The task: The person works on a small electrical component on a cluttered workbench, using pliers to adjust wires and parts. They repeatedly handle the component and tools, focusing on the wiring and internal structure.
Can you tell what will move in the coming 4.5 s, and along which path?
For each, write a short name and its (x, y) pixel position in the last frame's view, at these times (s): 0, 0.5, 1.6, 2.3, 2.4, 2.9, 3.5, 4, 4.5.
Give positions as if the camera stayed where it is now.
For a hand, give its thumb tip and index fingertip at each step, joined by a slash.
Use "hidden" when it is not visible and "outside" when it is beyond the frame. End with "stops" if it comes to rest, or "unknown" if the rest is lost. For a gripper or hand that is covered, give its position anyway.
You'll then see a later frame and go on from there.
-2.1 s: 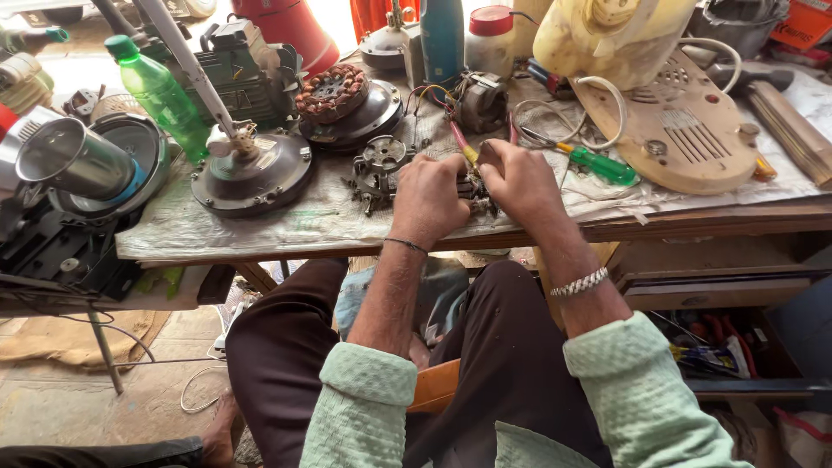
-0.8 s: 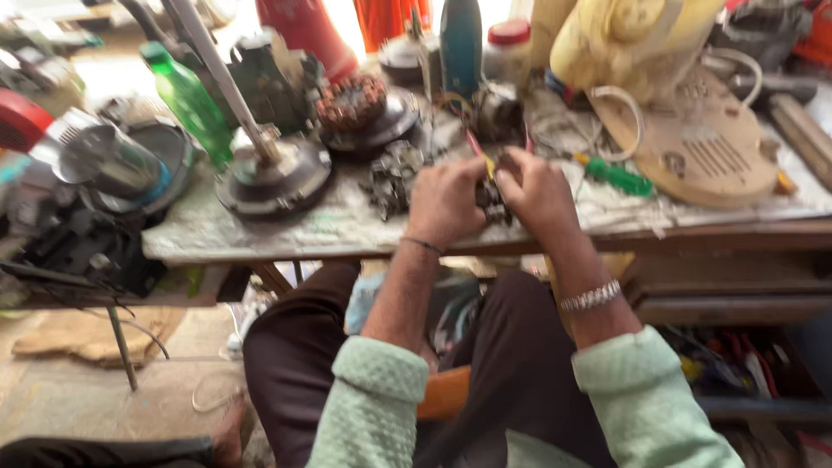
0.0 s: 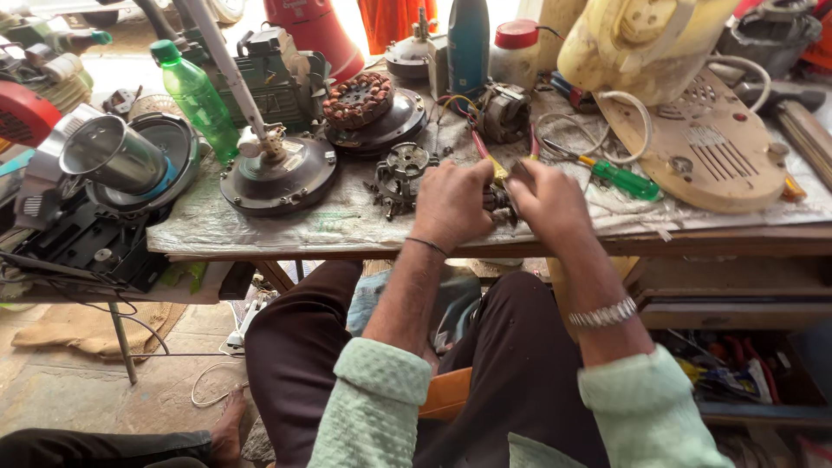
small motor armature: (490, 200) (486, 197) (482, 193) (481, 196) (482, 195) (479, 194) (476, 190) (474, 193) (482, 196)
folded brown sandpaper: (519, 175) (510, 166) (513, 170) (517, 148) (528, 153) (521, 171) (505, 165) (505, 168) (516, 184)
right hand: (509, 184)/(518, 164) (509, 176)/(512, 156) (508, 179)/(513, 161) (512, 152)/(513, 139) (524, 153)/(525, 141) (517, 171)/(519, 151) (504, 174)/(506, 158) (506, 179)/(507, 158) (511, 187)/(512, 164)

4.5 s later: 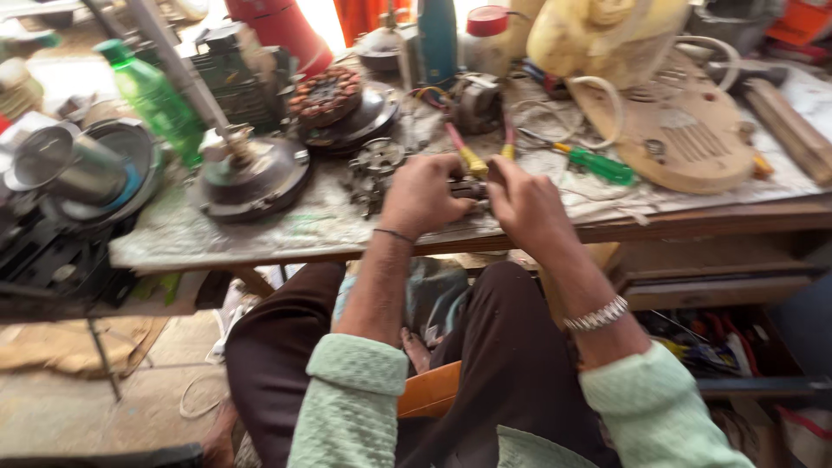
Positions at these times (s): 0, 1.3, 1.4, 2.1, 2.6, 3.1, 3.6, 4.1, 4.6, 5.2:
folded brown sandpaper: (494, 174) (491, 157) (488, 162) (485, 158) (525, 140) (525, 143) (504, 144) (494, 149) (496, 145) (508, 141)
left hand: (468, 202)/(463, 175) (451, 202)/(461, 172) stops
right hand: (490, 178)/(490, 154) (487, 162)/(487, 143) (488, 171)/(489, 150) (482, 162)/(483, 148) (514, 137)/(518, 123) (524, 145)/(545, 126) (506, 156)/(510, 141) (496, 157)/(503, 140) (500, 156)/(510, 128) (506, 151)/(513, 135)

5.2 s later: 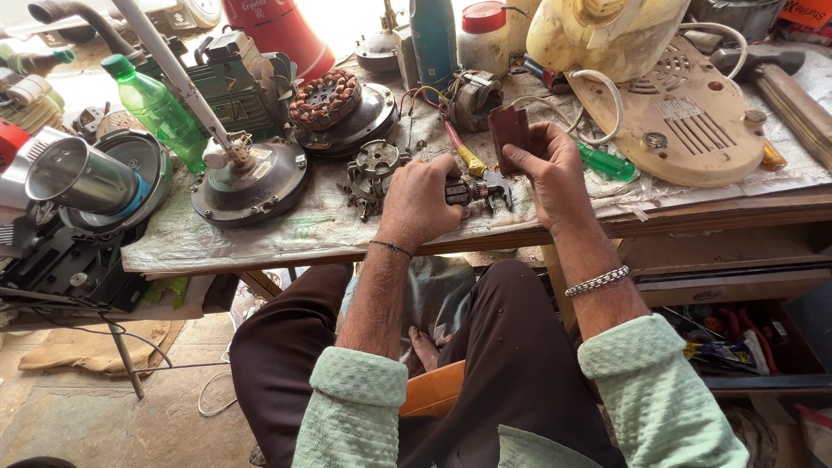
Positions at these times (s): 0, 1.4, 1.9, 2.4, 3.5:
folded brown sandpaper: (510, 138) (492, 161) (482, 174) stops
right hand: (508, 148)/(516, 131) (486, 165)/(489, 133) (479, 163)/(477, 151) stops

